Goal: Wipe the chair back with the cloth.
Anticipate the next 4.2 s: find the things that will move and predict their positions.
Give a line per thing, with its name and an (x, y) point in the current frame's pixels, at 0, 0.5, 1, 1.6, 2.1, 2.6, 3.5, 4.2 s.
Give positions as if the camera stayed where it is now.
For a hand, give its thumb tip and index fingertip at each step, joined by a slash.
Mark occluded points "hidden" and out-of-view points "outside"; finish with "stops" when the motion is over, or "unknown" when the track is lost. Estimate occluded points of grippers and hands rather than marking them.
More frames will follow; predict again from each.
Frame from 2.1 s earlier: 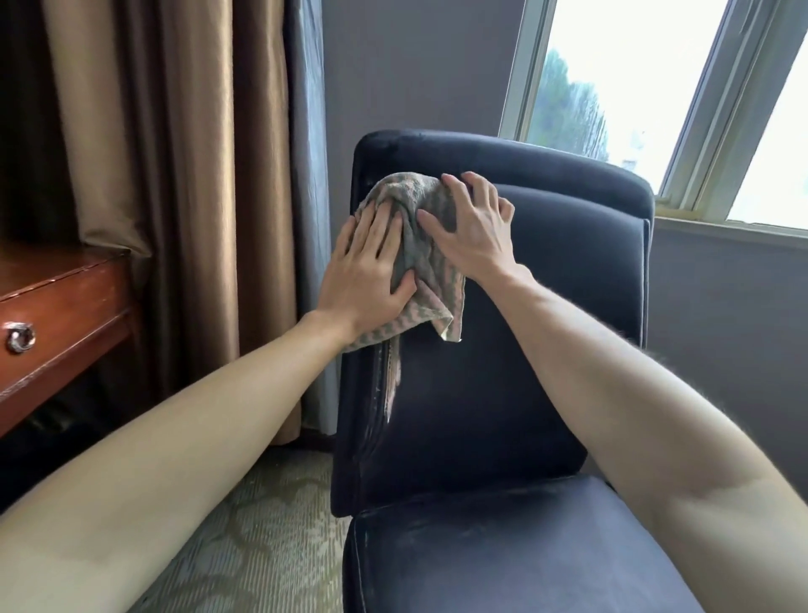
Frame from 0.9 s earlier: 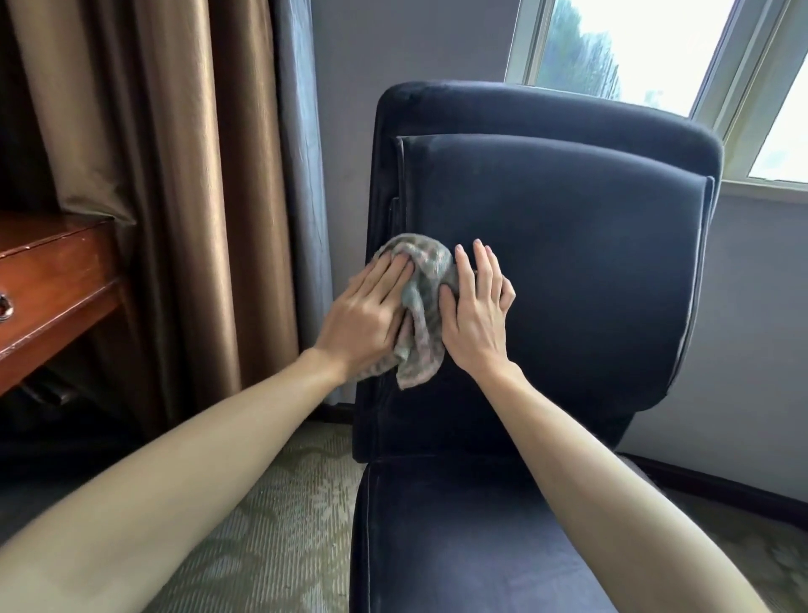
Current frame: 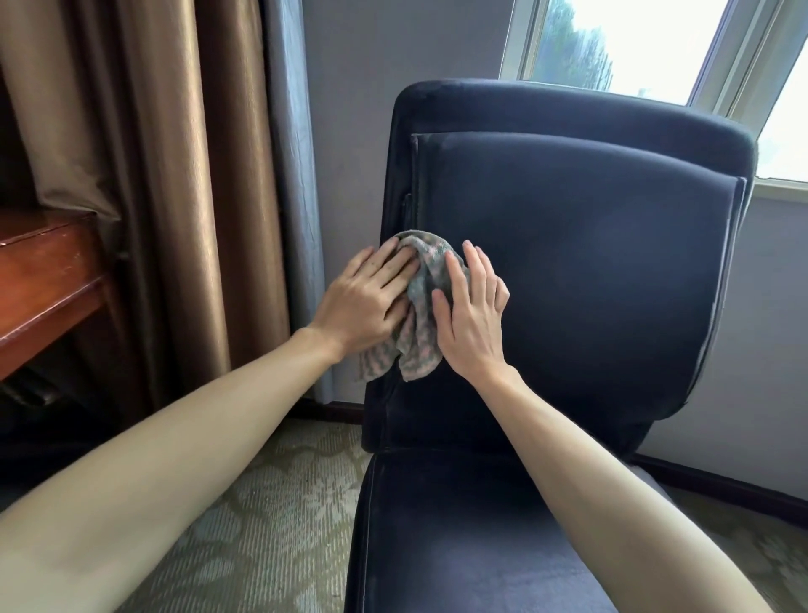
gray and pink patterned cloth: (412, 303) (394, 268) (412, 304) (434, 314) (437, 293) (432, 339) (437, 308) (438, 301)
black leather swivel chair: (540, 339) (535, 331) (539, 332) (551, 333) (560, 333) (566, 335) (568, 334) (565, 328)
left hand: (407, 298)/(414, 259) (372, 282)/(402, 221) (414, 316)/(419, 263) (418, 317)/(425, 284) (421, 286)/(426, 256) (415, 337)/(422, 312) (427, 291)/(435, 265) (428, 228)/(418, 200)
right hand: (443, 287)/(452, 254) (402, 288)/(415, 243) (440, 309)/(437, 276) (467, 276)/(484, 241) (478, 281)/(490, 248) (467, 293)/(480, 258) (456, 310)/(468, 279) (482, 282)/(470, 262)

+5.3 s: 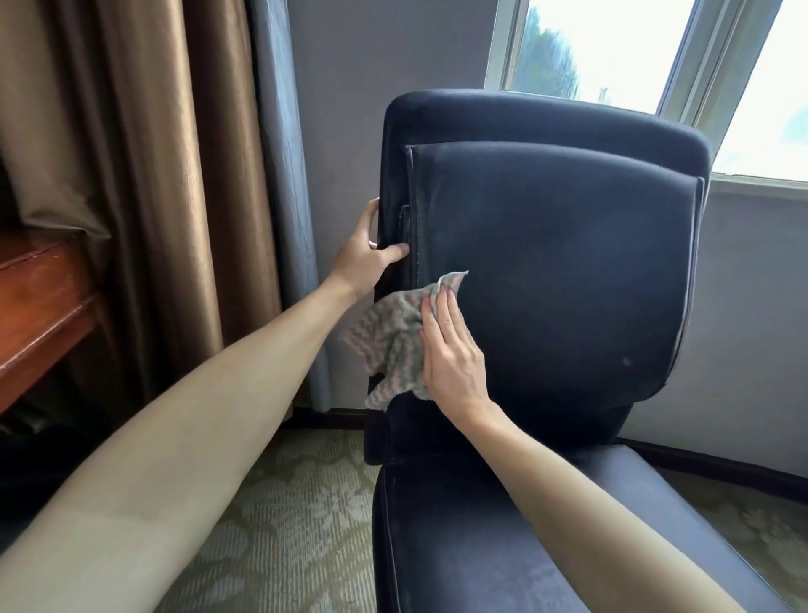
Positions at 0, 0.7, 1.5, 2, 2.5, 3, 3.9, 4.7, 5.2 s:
gray and pink patterned cloth: (403, 337) (399, 360) (399, 359) (392, 327) (400, 391) (390, 356) (392, 385) (389, 366) (393, 411)
black leather swivel chair: (530, 344) (521, 343) (520, 344) (517, 344) (520, 340) (521, 338) (521, 334) stops
left hand: (405, 245)/(385, 202) (399, 242)/(384, 216) (396, 242)/(381, 219) stops
right hand: (434, 331)/(434, 300) (429, 344)/(428, 307) (425, 328)/(425, 300) (417, 282)/(409, 245) (422, 369)/(423, 339) (416, 325)/(410, 295) (418, 356)/(414, 329) (416, 321)/(415, 286) (434, 409)/(411, 380)

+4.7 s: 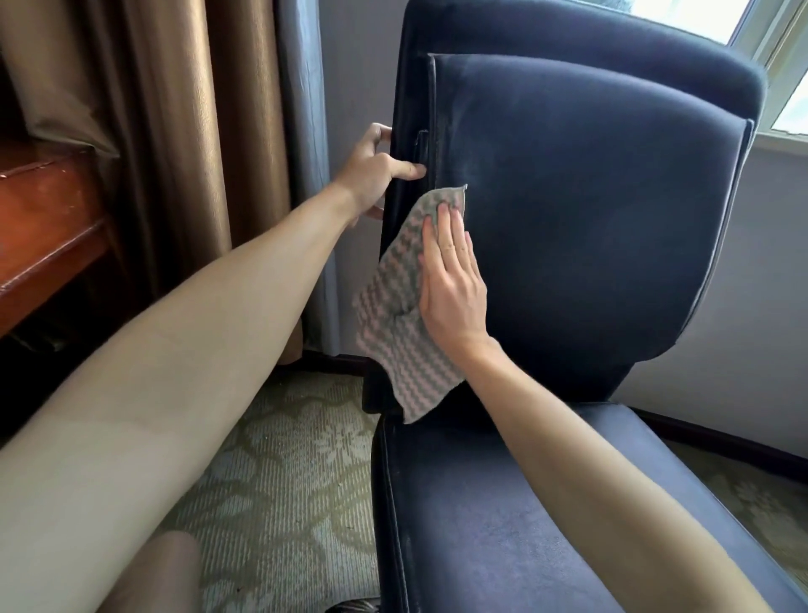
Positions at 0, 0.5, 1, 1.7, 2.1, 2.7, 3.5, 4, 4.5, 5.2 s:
gray and pink patterned cloth: (404, 307) (404, 353) (411, 287) (424, 247) (452, 159) outside outside outside outside (756, 115)
black leather swivel chair: (540, 286) (544, 283) (534, 287) (534, 269) (550, 264) (554, 286) (554, 286) (554, 286) (541, 282) (528, 286)
left hand: (418, 169)/(405, 148) (420, 170)/(405, 148) (417, 171)/(400, 148) (422, 166)/(404, 145) (431, 104)/(387, 70) outside outside outside (786, 50)/(750, 39) (749, 66)/(721, 76)
right hand: (436, 262)/(439, 223) (446, 355)/(425, 323) (436, 256)/(445, 220) (448, 231)/(473, 173) (488, 142)/(498, 100) outside outside outside outside (768, 96)/(735, 99)

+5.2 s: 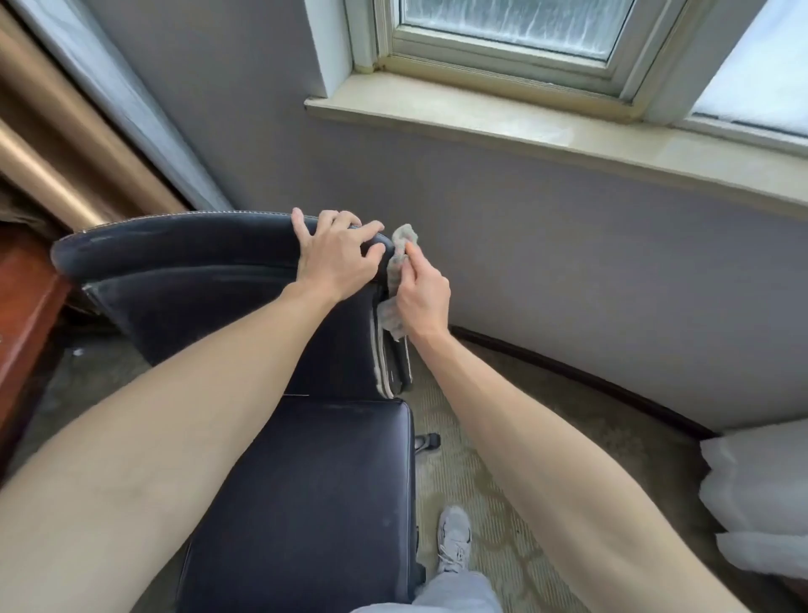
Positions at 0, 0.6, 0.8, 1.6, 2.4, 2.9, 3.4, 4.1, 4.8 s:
gray and pink patterned cloth: (395, 281) (391, 333) (389, 309) (384, 310) (350, 323) (340, 316) (325, 283) (362, 341) (364, 342)
black leather swivel chair: (278, 360) (280, 369) (281, 368) (282, 366) (258, 371) (250, 375) (275, 369) (289, 359) (289, 360)
left hand: (378, 239)/(380, 227) (379, 248)/(375, 231) (377, 245)/(375, 229) (351, 234)/(353, 223) (297, 249)/(278, 225) (274, 259)/(270, 254) (286, 263)/(299, 257) (299, 272)/(315, 259) (313, 270)/(313, 266)
right hand: (410, 261)/(403, 244) (403, 307)/(400, 289) (400, 280)/(398, 259) (383, 276)/(373, 252) (345, 300)/(337, 286) (333, 292)/(324, 282) (329, 290)/(319, 286) (357, 336)/(348, 337) (353, 331)/(341, 334)

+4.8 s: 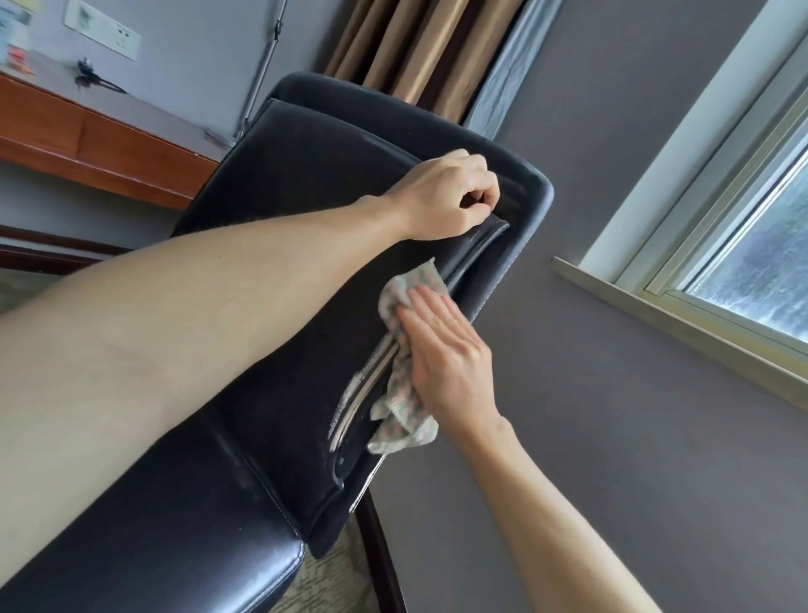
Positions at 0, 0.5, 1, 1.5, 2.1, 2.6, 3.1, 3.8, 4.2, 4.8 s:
gray and pink patterned cloth: (405, 358) (384, 379) (369, 392) (369, 355) (370, 357) (357, 379) (343, 426) (358, 394) (327, 482) (316, 485)
black leather swivel chair: (290, 364) (290, 337) (286, 332) (285, 321) (282, 321) stops
left hand: (480, 204)/(480, 211) (444, 244)/(460, 213) (385, 281)/(401, 243) (383, 260)/(398, 228) (379, 258)/(394, 229) (360, 285)/(378, 250) (365, 287)/(380, 251) (367, 289)/(380, 254) (362, 295)/(376, 260) (360, 292)/(374, 259)
right hand: (418, 322)/(407, 304) (400, 343)/(391, 324) (389, 346)/(382, 329) (422, 311)/(410, 292) (406, 335)/(396, 305) (389, 349)/(378, 328) (368, 388)/(357, 366) (397, 362)/(386, 341) (332, 464)/(325, 439) (326, 470)/(321, 444)

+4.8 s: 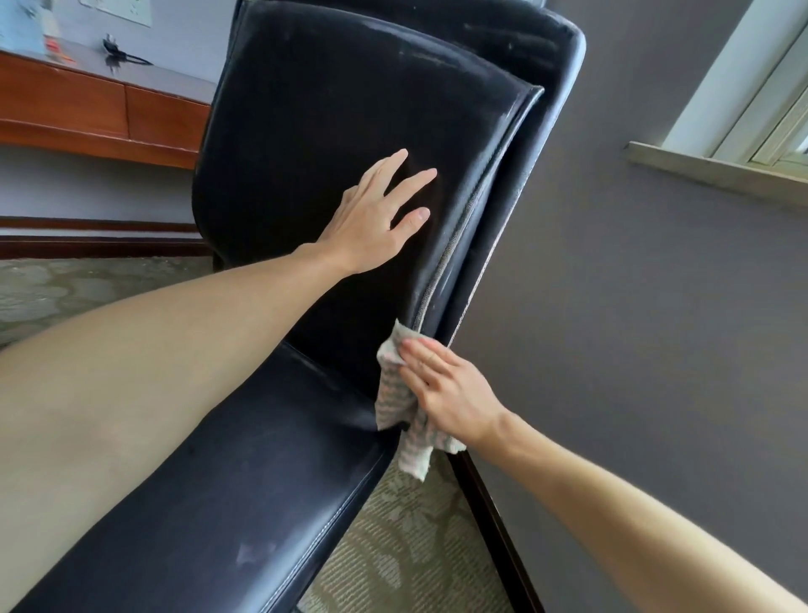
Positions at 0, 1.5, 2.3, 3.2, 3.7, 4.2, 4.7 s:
gray and pink patterned cloth: (407, 398) (433, 261) (438, 276) (409, 294) (396, 388) (402, 299) (398, 342)
left hand: (420, 209)/(429, 171) (445, 177)/(455, 141) (446, 171)/(455, 136) (432, 182)/(440, 146) (436, 202)/(444, 170) (430, 201)/(438, 167) (424, 206)/(432, 173)
right hand: (413, 384)/(405, 362) (478, 226)/(489, 193) (473, 208)/(479, 188) (450, 237)/(450, 226) (409, 348)/(403, 353) (442, 253)/(434, 254) (423, 304)/(417, 309)

